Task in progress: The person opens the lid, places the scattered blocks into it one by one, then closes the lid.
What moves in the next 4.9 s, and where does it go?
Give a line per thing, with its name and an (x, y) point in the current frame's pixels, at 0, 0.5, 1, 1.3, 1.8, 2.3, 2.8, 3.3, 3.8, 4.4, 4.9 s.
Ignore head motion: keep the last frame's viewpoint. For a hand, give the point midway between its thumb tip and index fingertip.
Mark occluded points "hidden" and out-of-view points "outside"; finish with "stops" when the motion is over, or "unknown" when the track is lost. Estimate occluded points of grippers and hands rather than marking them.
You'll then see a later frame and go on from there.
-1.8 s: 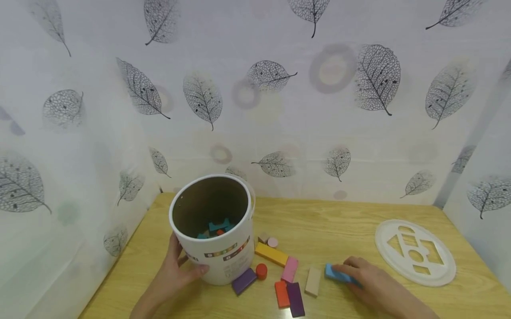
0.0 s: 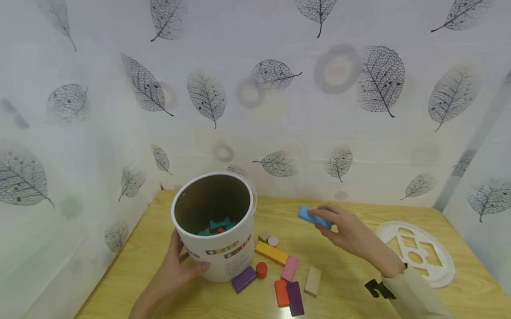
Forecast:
light blue rectangular block: (315, 218) (291, 195) (270, 183) (253, 179) (226, 186) (217, 186) (217, 208) (218, 230) stops
right hand: (314, 222) (290, 200) (270, 189) (254, 186) (228, 192) (219, 194) (220, 192) (237, 199) (278, 232) (308, 284) (309, 285)

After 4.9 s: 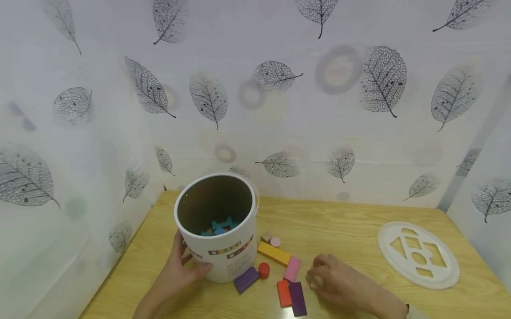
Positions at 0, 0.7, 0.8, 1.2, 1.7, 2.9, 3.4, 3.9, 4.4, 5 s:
natural wood rectangular block: (315, 283) (317, 277) (318, 276) (318, 264) (306, 236) (276, 203) (248, 192) (225, 193) (218, 192) hidden
right hand: (312, 286) (315, 284) (316, 284) (317, 272) (303, 243) (272, 214) (244, 205) (222, 207) (215, 206) (223, 201)

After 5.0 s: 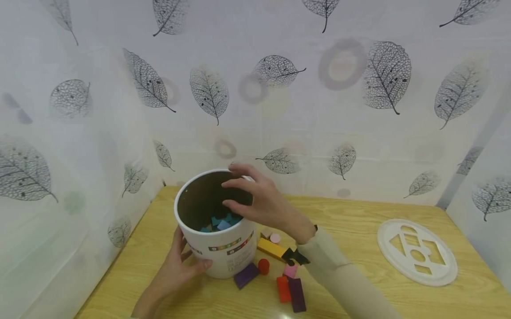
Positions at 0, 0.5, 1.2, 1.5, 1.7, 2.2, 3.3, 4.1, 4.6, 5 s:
purple rectangular block: (297, 295) (297, 295) (297, 295) (299, 298) (297, 295) (308, 283) (312, 243) (277, 190) (247, 187) (227, 187)
right hand: (224, 197) (259, 205) (290, 276) (297, 299) (299, 295) (311, 287) (311, 251) (278, 200) (250, 197) (232, 196)

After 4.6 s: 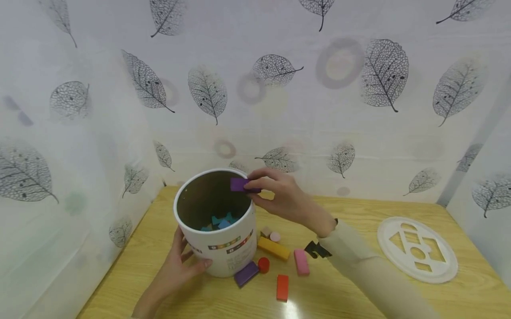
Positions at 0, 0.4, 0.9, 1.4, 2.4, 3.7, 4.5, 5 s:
purple rectangular block: (244, 185) (225, 185) (216, 187) hidden hidden hidden hidden hidden
pink rectangular block: (302, 262) (302, 262) (302, 262) (302, 262) (302, 265) (304, 261) (280, 195) (244, 189)
right hand: (248, 196) (230, 195) (221, 197) (240, 195) (298, 275) (300, 266) (277, 207) (241, 202)

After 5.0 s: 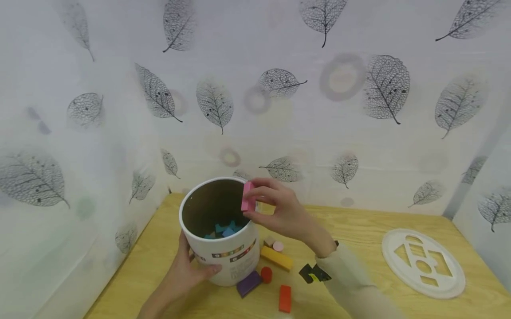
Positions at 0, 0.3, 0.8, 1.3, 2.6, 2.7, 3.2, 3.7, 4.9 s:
pink rectangular block: (248, 197) (232, 197) (224, 195) (223, 198) (216, 232) stops
small natural wood cube: (269, 241) (269, 241) (269, 241) (269, 241) (269, 241) (269, 241) (273, 242) (285, 246) (286, 205)
right hand: (245, 209) (229, 209) (220, 207) (218, 207) (278, 228) (276, 236) (272, 250) (287, 253) (285, 210)

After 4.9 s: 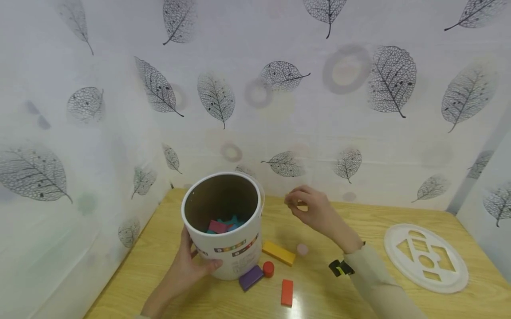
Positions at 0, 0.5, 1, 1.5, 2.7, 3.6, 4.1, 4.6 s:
small natural wood cube: (288, 201) (276, 179) (252, 179) (222, 193) hidden hidden hidden hidden
right hand: (287, 206) (274, 182) (250, 184) (219, 201) (218, 204) (284, 222) (298, 258) (308, 258)

